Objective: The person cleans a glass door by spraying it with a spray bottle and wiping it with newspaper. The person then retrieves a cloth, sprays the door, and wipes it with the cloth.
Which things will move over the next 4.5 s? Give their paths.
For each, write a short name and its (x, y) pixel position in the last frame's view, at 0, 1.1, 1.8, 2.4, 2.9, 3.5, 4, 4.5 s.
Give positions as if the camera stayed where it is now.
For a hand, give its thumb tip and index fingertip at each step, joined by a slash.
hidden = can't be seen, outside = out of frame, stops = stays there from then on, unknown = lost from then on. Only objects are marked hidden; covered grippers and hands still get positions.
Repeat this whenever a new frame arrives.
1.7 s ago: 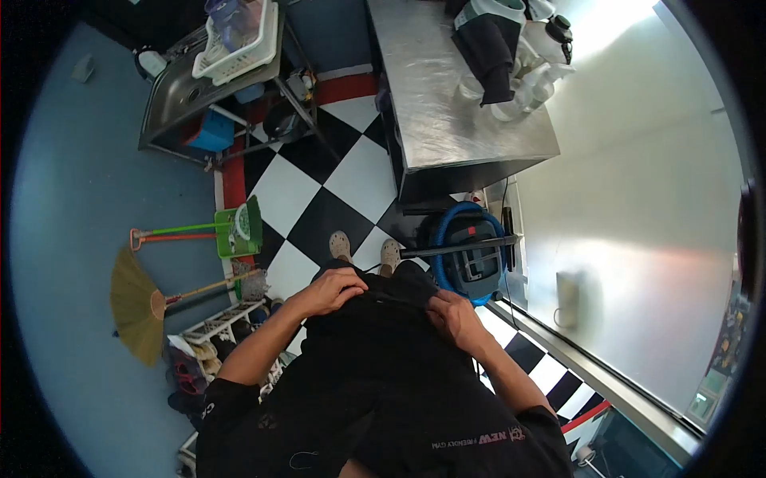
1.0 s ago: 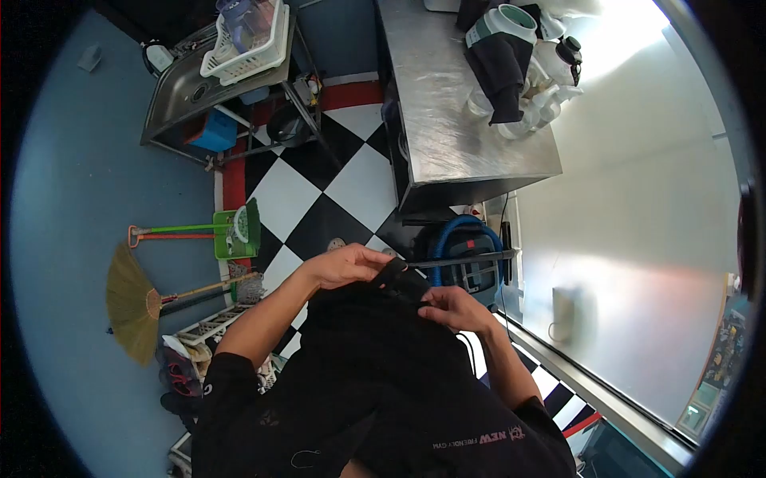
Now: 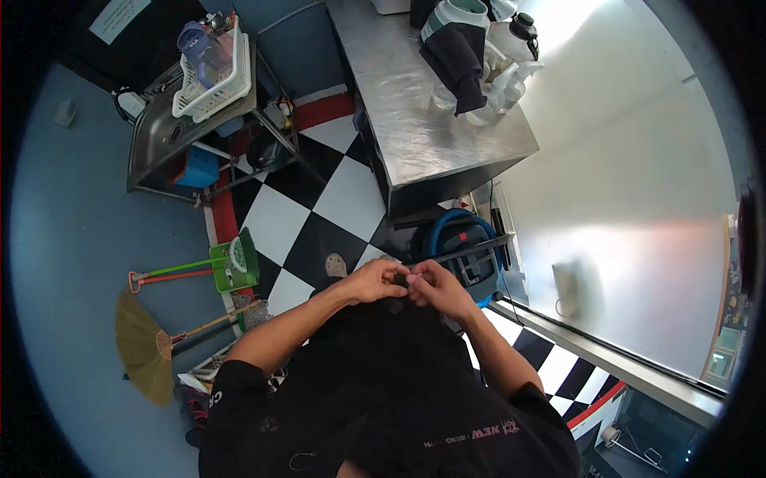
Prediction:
left hand: (404, 293)/(406, 280) (388, 293)/(394, 284) (385, 293)/(388, 282) (381, 290)/(386, 299) (375, 295)/(388, 294) (373, 290)/(379, 286) (380, 284)/(385, 280) (382, 285)/(385, 282)
right hand: (409, 283)/(412, 278) (417, 249)/(418, 246) (393, 303)/(402, 294) (399, 302)/(403, 293) (392, 304)/(402, 300) (394, 304)/(406, 301) (395, 289)/(404, 290) (387, 285)/(402, 286)

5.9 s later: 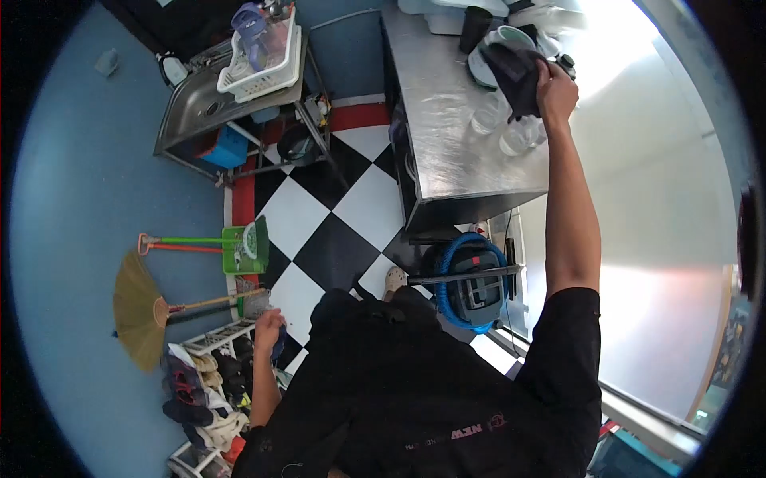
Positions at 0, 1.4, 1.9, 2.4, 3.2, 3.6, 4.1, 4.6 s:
dark gray cloth: (517, 78) outside (615, 460) (682, 391) (713, 266) (719, 221) (719, 176) (722, 174)
left hand: (278, 317)/(280, 312) outside (625, 456)/(625, 453) (698, 376)/(696, 375) (715, 263)/(715, 259) (716, 218)/(715, 205) (717, 181)/(716, 176) (722, 173)/(724, 173)
right hand: (539, 60)/(545, 64) outside (611, 463)/(608, 468) (678, 399)/(675, 400) (717, 259)/(713, 259) (720, 222)/(718, 217) (724, 180)/(723, 175) (724, 185)/(723, 185)

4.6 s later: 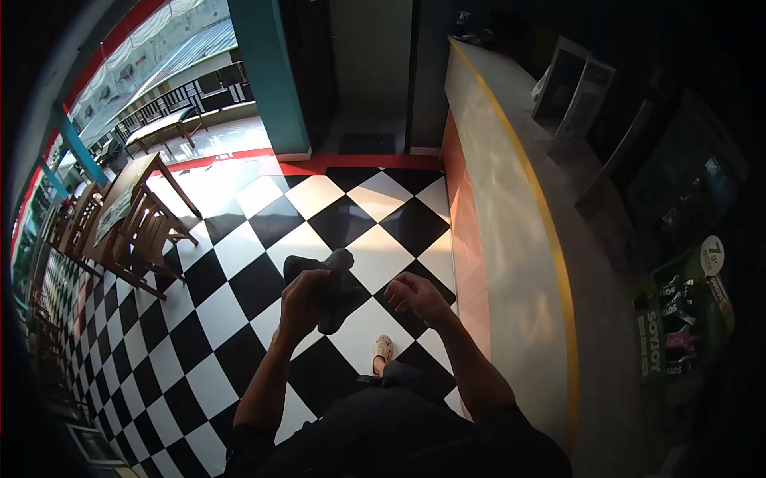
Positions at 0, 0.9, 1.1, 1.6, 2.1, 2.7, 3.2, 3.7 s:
dark gray cloth: (330, 290) (419, 84) (429, 77) (423, 60) (382, 58) (335, 38) (332, 30) hidden
spray bottle with blue liquid: hidden (449, 17) (449, 17) (457, 25) (373, 12) (329, 7) outside hidden
left hand: (324, 292)/(327, 274) (416, 55)/(418, 60) (436, 34)/(437, 37) (462, 22)/(461, 21) (380, 15)/(378, 15) (328, 16)/(325, 15) outside unknown
right hand: (393, 284)/(388, 291) (432, 80)/(428, 85) (443, 74)/(440, 77) (428, 57)/(427, 60) (387, 51)/(386, 55) (339, 34)/(334, 39) (339, 26)/(336, 31) unknown

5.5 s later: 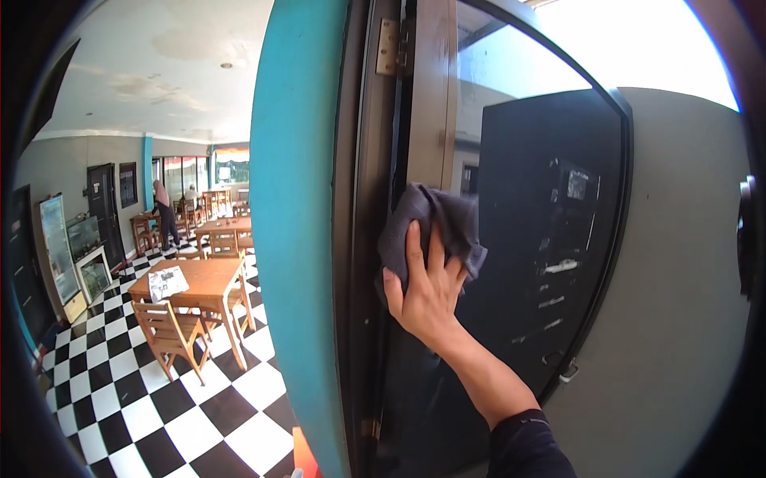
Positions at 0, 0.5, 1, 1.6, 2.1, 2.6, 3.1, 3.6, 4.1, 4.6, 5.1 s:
dark gray cloth: (433, 233) (463, 135) (482, 54) (454, 229) (422, 340) (419, 348) (416, 355) (413, 363) (399, 410) (436, 366) (393, 450)
spray bottle with blue liquid: hidden hidden (312, 454) (326, 470) outside outside outside outside outside outside outside

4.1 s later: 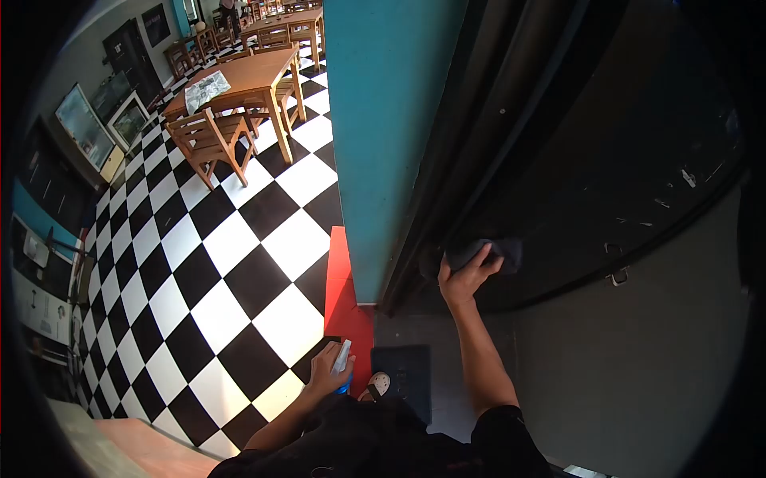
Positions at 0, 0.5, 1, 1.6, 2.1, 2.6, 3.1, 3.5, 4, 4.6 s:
dark gray cloth: (482, 253) (572, 224) (443, 289) (427, 271) (421, 288) (431, 297) (398, 314) (401, 311) (421, 313) (399, 313)
spray bottle with blue liquid: (342, 368) (396, 344) (381, 341) (401, 322) (377, 332) (363, 341) (360, 348) (368, 351) (384, 334) (367, 347)
left hand: (354, 357)/(349, 350) (404, 343)/(405, 337) (388, 340)/(388, 338) (411, 318)/(405, 316) (386, 328)/(383, 324) (368, 334)/(366, 332) (361, 342)/(359, 340) (373, 347)/(375, 342) (390, 333)/(390, 327) (373, 344)/(372, 339)
right hand: (456, 247)/(498, 236) (506, 179)/(561, 165) (417, 283)/(436, 283) (437, 267)/(462, 276) (418, 287)/(433, 285) (402, 296)/(426, 296) (407, 314)/(406, 316) (419, 312)/(416, 305) (437, 311)/(433, 305) (411, 318)/(404, 317)

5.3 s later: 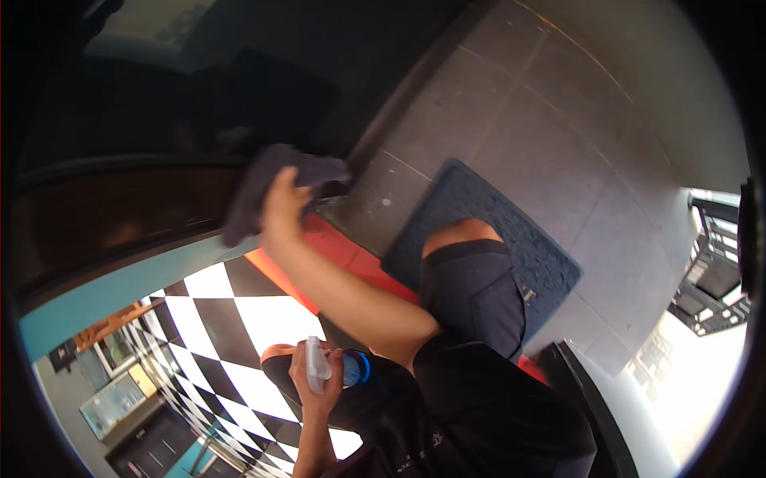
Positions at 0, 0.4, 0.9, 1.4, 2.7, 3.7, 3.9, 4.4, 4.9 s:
dark gray cloth: (278, 182) (338, 182) (323, 167) (46, 223) hidden hidden hidden hidden hidden
spray bottle with blue liquid: (339, 367) (338, 362) (303, 369) (238, 412) hidden hidden hidden hidden hidden
left hand: (338, 352)/(329, 348) (335, 346)/(323, 344) (296, 355)/(286, 352) (214, 399)/(208, 380) unknown
right hand: (288, 167)/(306, 186) (351, 163)/(349, 169) (291, 194)/(325, 168) (63, 263)/(30, 234) unknown

